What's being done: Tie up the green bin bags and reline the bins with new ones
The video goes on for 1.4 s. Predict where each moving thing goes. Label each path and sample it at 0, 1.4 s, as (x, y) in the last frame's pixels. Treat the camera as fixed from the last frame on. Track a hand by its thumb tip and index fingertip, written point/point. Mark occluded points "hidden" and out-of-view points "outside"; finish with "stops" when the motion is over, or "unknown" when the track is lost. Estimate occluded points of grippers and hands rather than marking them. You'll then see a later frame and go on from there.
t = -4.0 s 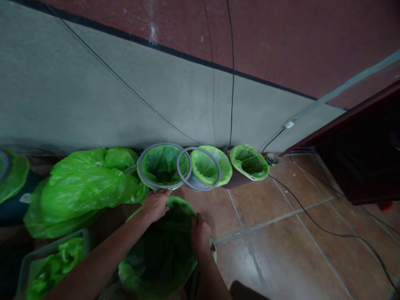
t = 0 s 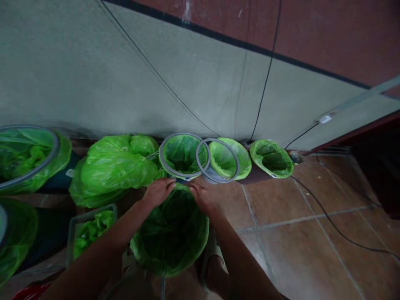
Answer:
grey plastic bin ring: (217, 160) (170, 231)
left hand: (174, 185)/(175, 183) (126, 202)/(135, 204)
right hand: (192, 188)/(189, 186) (204, 239)/(204, 248)

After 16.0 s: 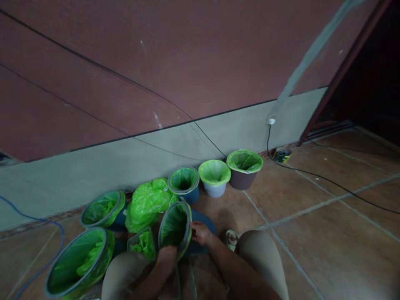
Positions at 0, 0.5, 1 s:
left hand: (173, 259)/(177, 258) (184, 238)/(188, 235) (186, 246)/(187, 241)

